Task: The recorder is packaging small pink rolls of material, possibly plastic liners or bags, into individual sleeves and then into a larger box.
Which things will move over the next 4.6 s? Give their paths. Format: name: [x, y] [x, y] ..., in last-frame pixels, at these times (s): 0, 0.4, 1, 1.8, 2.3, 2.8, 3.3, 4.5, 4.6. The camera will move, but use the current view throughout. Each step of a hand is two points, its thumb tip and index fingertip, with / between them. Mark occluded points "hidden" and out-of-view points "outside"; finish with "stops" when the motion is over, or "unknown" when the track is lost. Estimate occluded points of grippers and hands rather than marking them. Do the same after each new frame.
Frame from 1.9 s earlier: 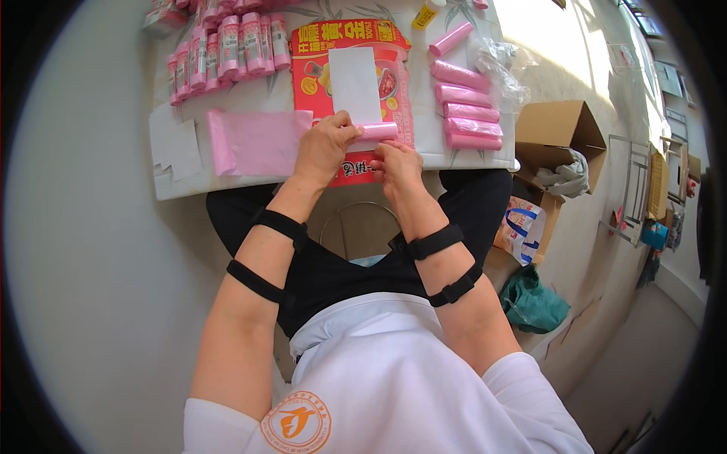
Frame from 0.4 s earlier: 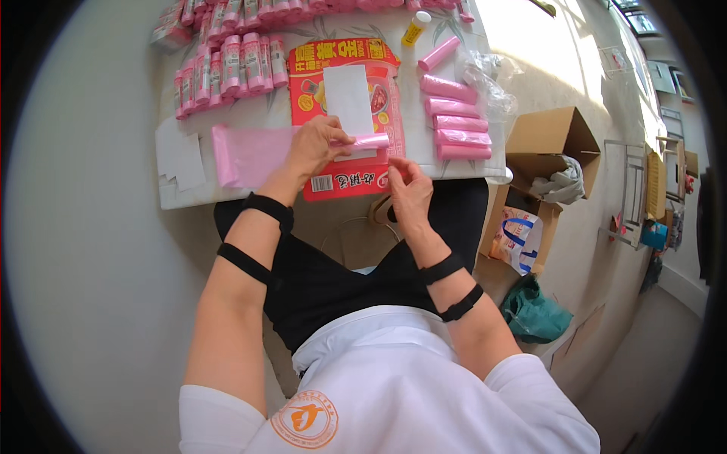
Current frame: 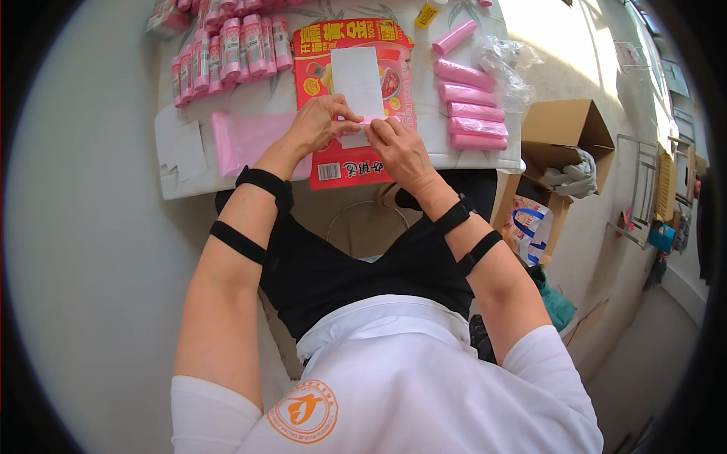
pink bag roll: [366, 126] [362, 119] [361, 113] [358, 108] [473, 78] [444, 226] [298, 291] [297, 397] [299, 397]
printed paper label: [356, 89] [352, 86] [352, 82] [352, 83] [464, 70] [445, 265] [325, 301] [344, 409] [345, 408]
left hand: [356, 130]/[358, 121] [352, 123]/[354, 118] [345, 117]/[350, 107] [368, 158]/[364, 133] [352, 143]/[347, 126] [439, 322]/[393, 243] [347, 296]/[353, 258] [290, 439]/[370, 357] [288, 435]/[369, 349]
right hand: [378, 144]/[371, 128] [371, 134]/[367, 119] [376, 121]/[373, 109] [371, 111]/[373, 108] [465, 91]/[453, 83] [411, 262]/[459, 227] [362, 326]/[386, 324] [386, 408]/[402, 373] [384, 410]/[401, 375]

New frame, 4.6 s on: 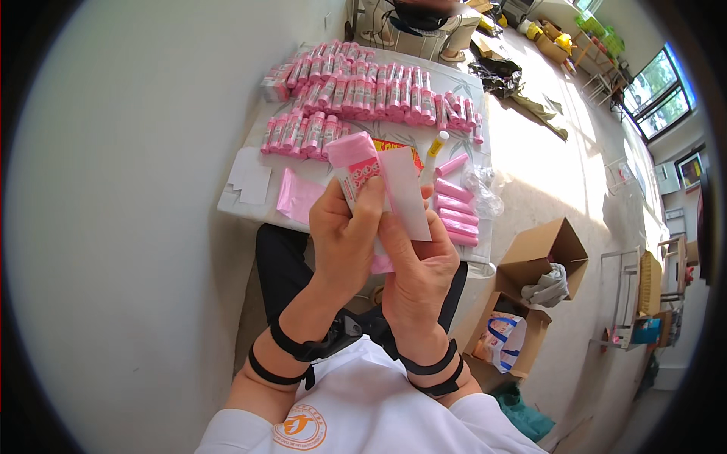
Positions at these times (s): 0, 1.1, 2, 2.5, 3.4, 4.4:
pink bag roll: [365, 193] [366, 192] [344, 199] [350, 198] [356, 200] [374, 219]
printed paper label: [382, 191] [382, 199] [363, 201] [363, 201] [358, 211] [374, 225]
left hand: [371, 176]/[393, 172] [368, 181]/[397, 170] [340, 181]/[371, 167] [343, 185]/[384, 181] [349, 192]/[388, 188] [368, 227]/[386, 200]
right hand: [389, 220]/[397, 200] [374, 238]/[400, 201] [354, 233]/[380, 196] [356, 238]/[376, 205] [347, 272]/[375, 215] [343, 325]/[388, 230]

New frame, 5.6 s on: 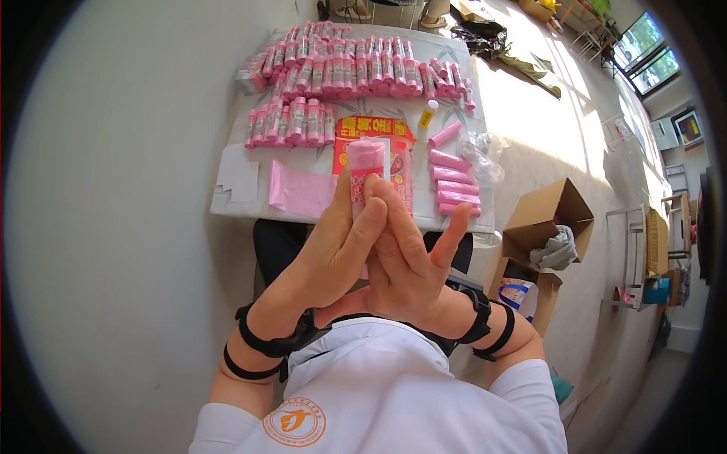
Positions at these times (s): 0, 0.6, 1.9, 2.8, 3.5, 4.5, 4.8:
pink bag roll: [367, 199] [368, 226] [366, 249] [403, 234] [386, 226] [412, 230] [391, 228]
printed paper label: [366, 199] [366, 231] [366, 249] [401, 236] [386, 226] [409, 237] [389, 236]
left hand: [384, 206]/[375, 168] [397, 284]/[388, 188] [287, 230]/[412, 217] [349, 305]/[397, 162] [400, 217]/[422, 192] [394, 203]/[428, 222] [374, 210]/[402, 227]
right hand: [317, 302]/[375, 223] [354, 292]/[367, 223] [385, 279]/[394, 236] [367, 271]/[431, 175] [365, 241]/[378, 219] [401, 257]/[471, 198] [442, 220]/[424, 191]

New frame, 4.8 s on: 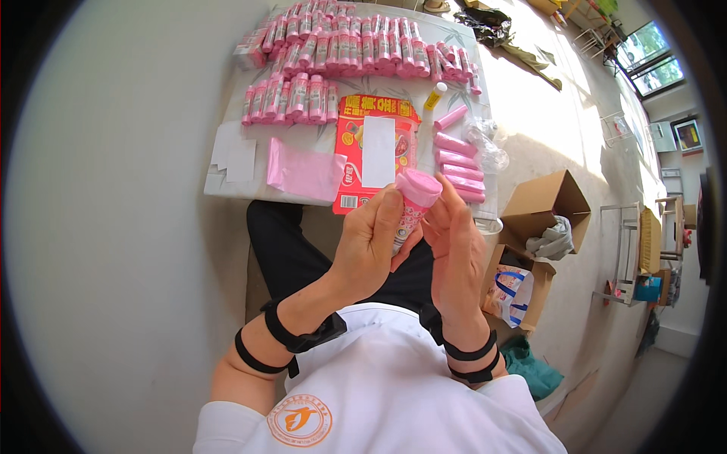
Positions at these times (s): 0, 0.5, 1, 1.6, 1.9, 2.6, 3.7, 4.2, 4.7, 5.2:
pink bag roll: [409, 213] [395, 218] [391, 213] [382, 220] [381, 226] [388, 237] [383, 235] [375, 251] [362, 249] [358, 237]
printed paper label: [407, 221] [394, 225] [389, 219] [382, 220] [381, 226] [388, 237] [386, 241] [375, 256] [362, 256] [356, 243]
left hand: [394, 193]/[421, 212] [376, 198]/[413, 209] [369, 192]/[407, 205] [369, 183]/[396, 226] [342, 160]/[414, 209] [373, 251]/[386, 220] [384, 210]/[383, 230] [374, 227]/[372, 248] [358, 227]/[356, 249] [355, 202]/[367, 229]
right hand: [465, 207]/[441, 175] [466, 197]/[393, 184] [461, 190]/[386, 182] [398, 188]/[385, 181] [415, 182]/[390, 171] [430, 224]/[421, 205] [437, 244]/[444, 200] [428, 239]/[416, 205] [400, 234]/[388, 206] [363, 233]/[367, 219]

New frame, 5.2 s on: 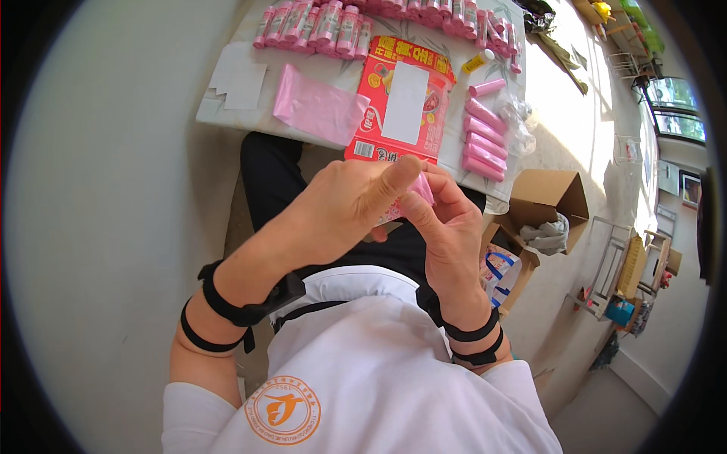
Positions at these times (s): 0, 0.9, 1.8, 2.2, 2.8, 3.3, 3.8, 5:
pink bag roll: [398, 202] [410, 228] [381, 219] [379, 215] [405, 230] [424, 233] [412, 229] [401, 214]
printed paper label: [393, 209] [410, 228] [381, 219] [379, 215] [405, 230] [424, 233] [412, 229] [400, 216]
left hand: [418, 161]/[404, 192] [397, 247]/[409, 209] [360, 220]/[376, 199] [361, 221]/[372, 197] [360, 201]/[386, 195] [423, 305]/[420, 231] [447, 297]/[422, 218] [425, 274]/[432, 202]
right hand: [403, 197]/[407, 181] [424, 241]/[437, 209] [450, 208]/[430, 210] [455, 201]/[427, 206] [457, 238]/[447, 198] [480, 217]/[452, 138] [458, 196]/[416, 169] [438, 194]/[410, 155]

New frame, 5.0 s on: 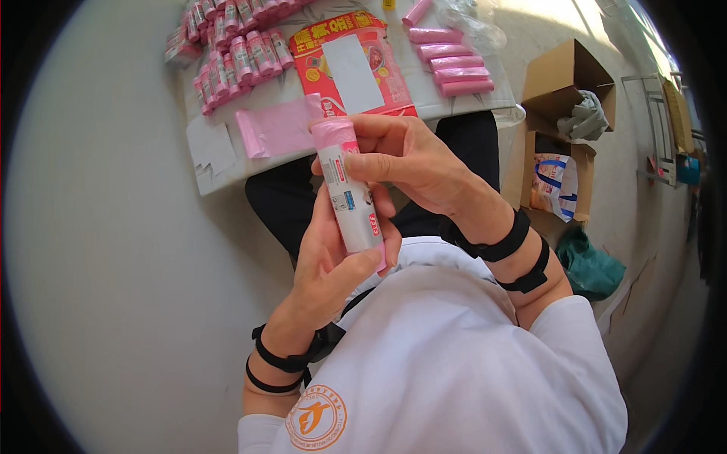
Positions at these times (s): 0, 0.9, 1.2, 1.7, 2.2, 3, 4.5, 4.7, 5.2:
pink bag roll: [350, 193] [355, 204] [348, 193] [289, 134] [229, 64] stops
printed paper label: [350, 195] [355, 204] [348, 193] [289, 134] [229, 64] stops
partly unrolled pink bag roll: [276, 127] [276, 127] [276, 127] [276, 127] [276, 127] [278, 128] [329, 178] [364, 200] [424, 219]
left hand: [381, 245]/[366, 167] [354, 245]/[363, 189] [353, 223]/[361, 175] [293, 153]/[293, 126] [227, 129]/[218, 122] [234, 147]/[228, 143] [330, 197]/[322, 185] [345, 218]/[352, 207] [417, 246]/[417, 229]
right hand: [349, 161]/[321, 138] [372, 214]/[378, 175] [369, 204]/[371, 174] [318, 103]/[318, 113] [228, 67]/[248, 65] [317, 115]/[321, 103] [350, 181]/[348, 183] [385, 202]/[381, 198] [445, 233]/[437, 214]

